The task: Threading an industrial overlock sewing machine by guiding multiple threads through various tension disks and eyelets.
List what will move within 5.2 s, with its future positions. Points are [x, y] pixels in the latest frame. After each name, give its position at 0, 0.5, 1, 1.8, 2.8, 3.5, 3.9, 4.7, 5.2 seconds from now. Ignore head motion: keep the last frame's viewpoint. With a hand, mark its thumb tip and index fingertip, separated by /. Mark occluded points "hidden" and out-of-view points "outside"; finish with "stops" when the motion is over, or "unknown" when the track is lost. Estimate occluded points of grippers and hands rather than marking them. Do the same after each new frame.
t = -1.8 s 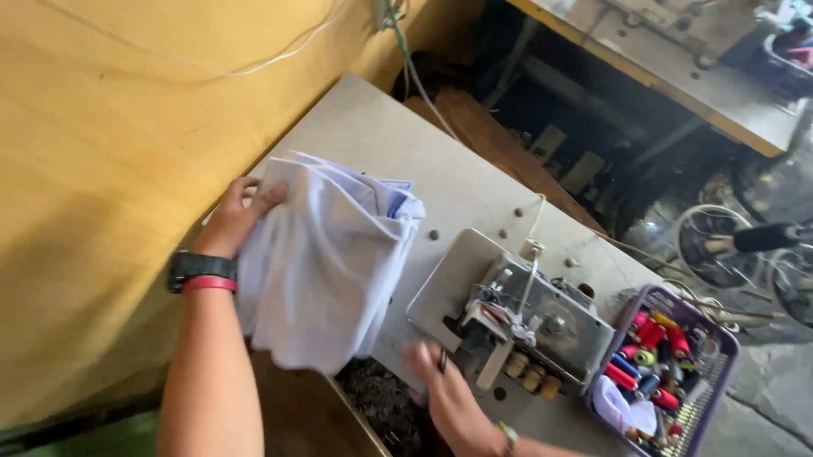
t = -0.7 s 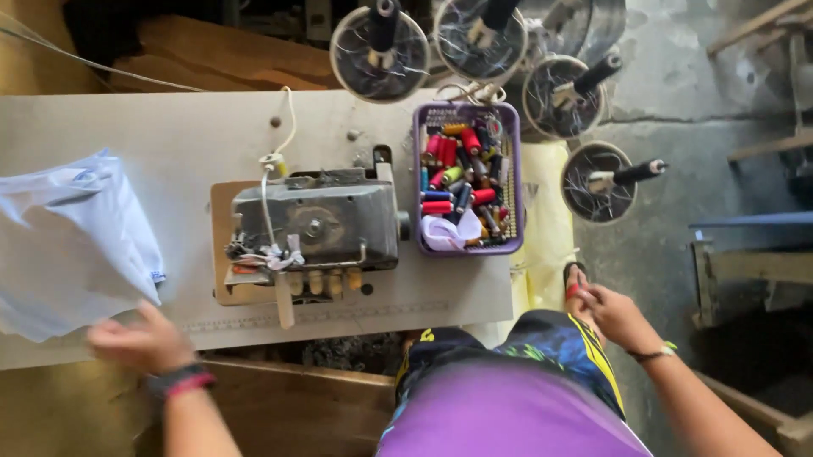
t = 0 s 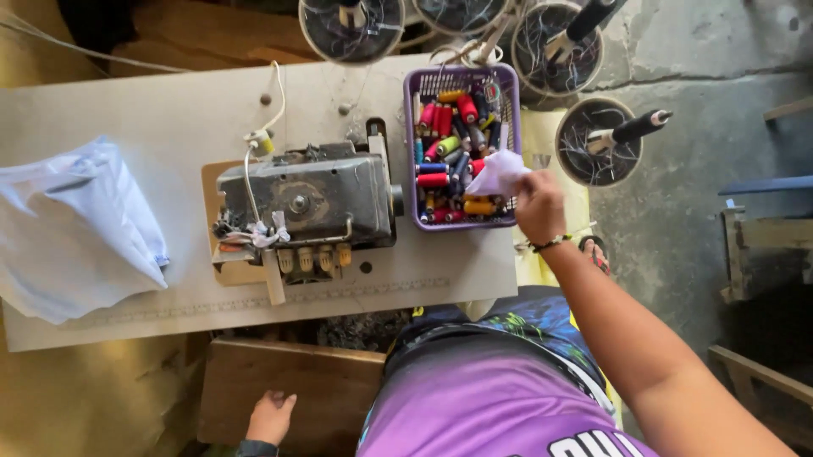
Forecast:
black thread snips: hidden hidden hidden [549, 221] outside hidden hidden hidden [660, 255]
small white cloth scrap: [497, 174] [455, 208] [464, 197] stops
black thread spool: [639, 126] [639, 126] [639, 126] [639, 126] [670, 94] [548, 227] [568, 248] [483, 229] [603, 164]
white thread spool: hidden hidden hidden hidden outside [647, 132] stops
left hand: [296, 388]/[286, 388] [325, 370]/[318, 369] [334, 357]/[329, 360] [457, 297]/[456, 285] [702, 107]/[708, 68] [572, 231]/[559, 210] [582, 258]/[578, 236] [499, 231]/[483, 212] [616, 297]/[655, 286]
right hand: [519, 186]/[513, 185] [469, 189]/[466, 187] [468, 164]/[473, 161] [520, 227]/[524, 218] outside [622, 157]/[662, 121] [612, 218]/[621, 183] [701, 172]/[681, 194] [620, 258]/[624, 264]

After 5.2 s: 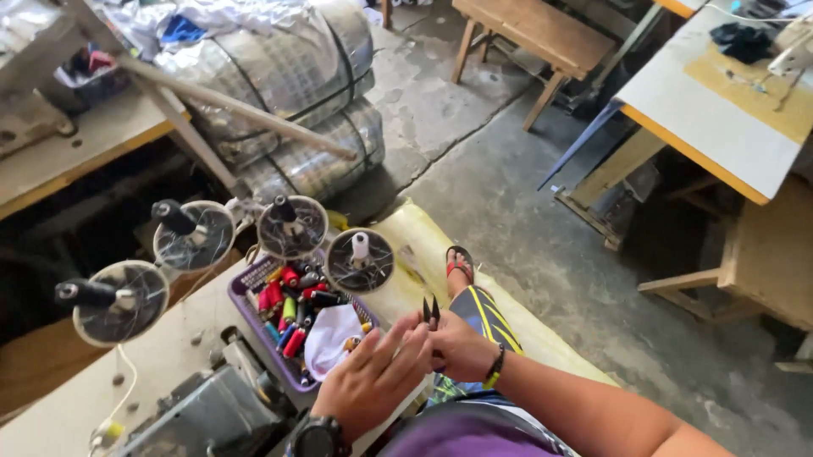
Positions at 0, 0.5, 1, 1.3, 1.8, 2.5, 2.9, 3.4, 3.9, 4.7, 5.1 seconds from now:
black thread snips: [431, 315] [370, 243] [398, 241] [415, 240] [445, 238] [489, 212] [461, 247] [449, 249] [444, 230] [458, 225] [497, 220]
left hand: [404, 374]/[422, 346] [350, 350]/[352, 341] [364, 336]/[367, 322] [358, 295]/[359, 286] [395, 237]/[397, 236] [432, 270]/[426, 277] [411, 260]/[400, 272] [391, 247]/[401, 233] [383, 236]/[386, 231] [397, 246]/[404, 246] [389, 252]/[393, 251]
right hand: [407, 337]/[418, 336] [359, 253]/[355, 234] [367, 251]/[371, 258] [356, 257]/[352, 259] [415, 254]/[412, 258] [467, 219]/[461, 203] [420, 270]/[426, 270] [413, 239]/[406, 244] [404, 230]/[403, 219] [429, 241]/[422, 238] [455, 228]/[456, 223]

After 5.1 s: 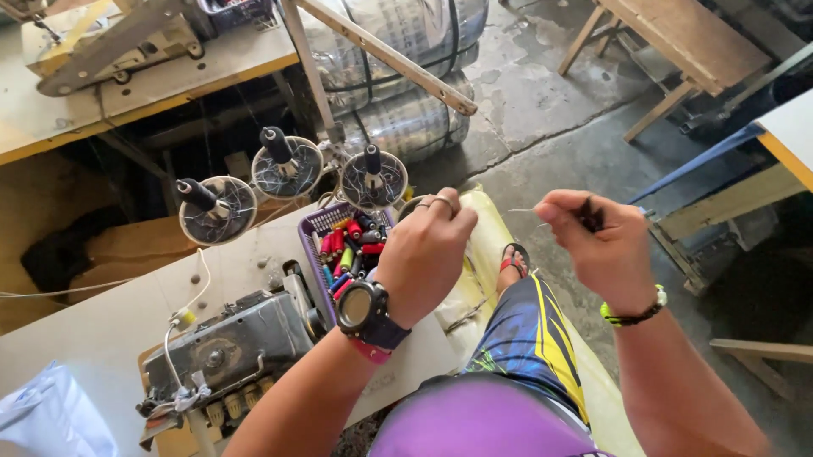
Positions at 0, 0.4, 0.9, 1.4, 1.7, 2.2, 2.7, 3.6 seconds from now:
black thread snips: [589, 216] [597, 223] [518, 301] [522, 285] [558, 287] hidden hidden hidden
small white cloth scrap: hidden hidden hidden hidden hidden [388, 284] [345, 303] [353, 376]
left hand: [466, 220]/[470, 220] [504, 227]/[503, 224] [493, 226]/[493, 227] [504, 240]/[506, 245] [433, 271]/[432, 255] [390, 301]/[387, 276] [324, 320]/[323, 306] [335, 393]/[347, 386]
right hand: [540, 214]/[542, 209] [553, 216]/[552, 218] [519, 277]/[493, 268] [528, 255]/[500, 259] [558, 267]/[537, 274] [539, 329]/[538, 329] [451, 330]/[458, 334] [381, 279]/[385, 281]

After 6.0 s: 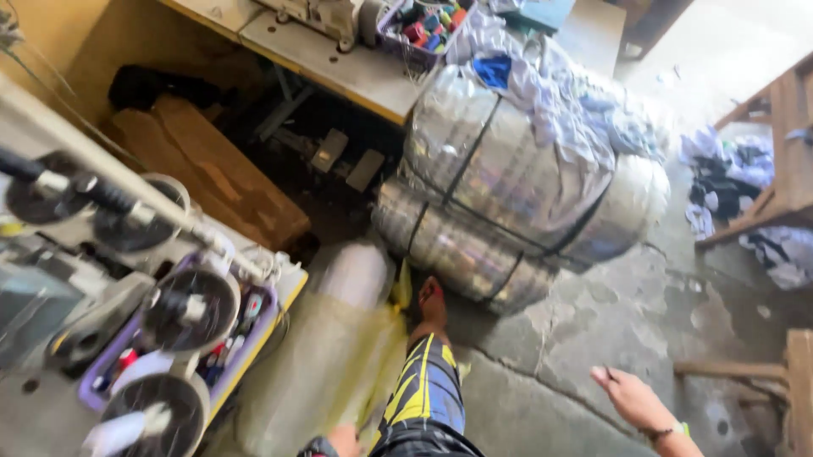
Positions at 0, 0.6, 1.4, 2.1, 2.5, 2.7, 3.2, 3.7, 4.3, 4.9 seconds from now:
black thread snips: hidden hidden [508, 131] [509, 123] [508, 116] [504, 112] [500, 105] [499, 160] [496, 280] [307, 225]
white thread spool: hidden hidden hidden hidden hidden hidden hidden [428, 208] [483, 337] [287, 250]
left hand: [417, 307]/[413, 309] [414, 43]/[418, 42] outside outside [422, 28]/[421, 35] [414, 9]/[410, 17] [406, 40]/[403, 43] [433, 210]/[418, 198] [501, 343]/[485, 350] [318, 415]/[316, 408]
right hand: [596, 376]/[595, 383] [509, 116]/[514, 123] [508, 125]/[514, 131] [508, 115]/[513, 123] [507, 109]/[512, 117] [504, 103]/[508, 112] [501, 98]/[504, 106] [511, 106]/[514, 105] [506, 303]/[493, 315] [287, 260]/[283, 254]

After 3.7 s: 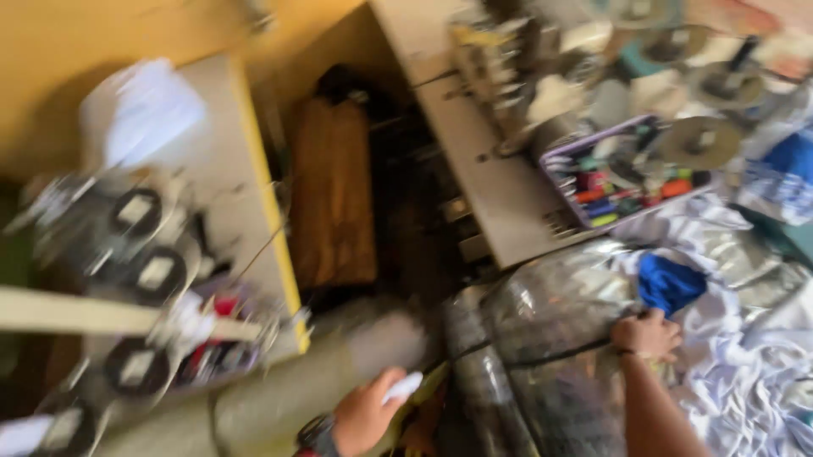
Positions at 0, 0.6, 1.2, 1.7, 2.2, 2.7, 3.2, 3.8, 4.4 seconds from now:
black thread snips: [529, 400] outside [134, 420] [84, 353] [40, 434] outside [161, 414] [181, 443] [133, 383]
black thread spool: [49, 385] [49, 385] [49, 385] [28, 380] outside outside [201, 387] hidden hidden
white thread spool: [403, 387] outside outside outside outside stops
left hand: [406, 393]/[405, 364] outside outside [53, 372]/[44, 364] outside outside [207, 396]/[202, 381] outside outside
right hand: [636, 318]/[648, 314] outside [101, 438]/[109, 425] [60, 370]/[59, 344] [42, 455]/[58, 396] outside [123, 426]/[132, 390] outside [108, 391]/[109, 386]

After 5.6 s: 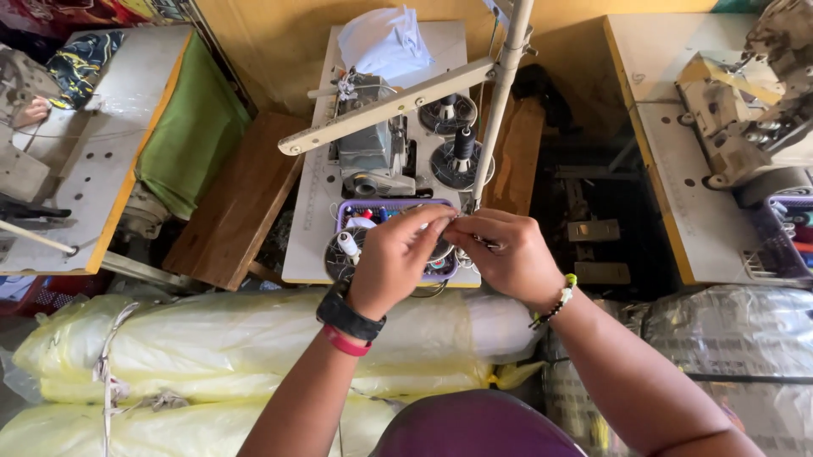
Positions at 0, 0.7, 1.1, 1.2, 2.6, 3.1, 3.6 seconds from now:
black thread snips: hidden [493, 230] [507, 220] [493, 224] hidden [461, 281] [457, 271]
left hand: [447, 222]/[455, 212] [424, 209]/[428, 214] [441, 219]/[443, 219] [445, 219]/[447, 219] [441, 230]/[439, 227] [447, 231]/[444, 231] [440, 232]/[439, 234]
right hand: [451, 230]/[447, 226] [449, 212]/[446, 195] [470, 227]/[467, 218] [453, 233]/[452, 215] [497, 236]/[493, 226] [464, 272]/[441, 277] [460, 271]/[440, 277]

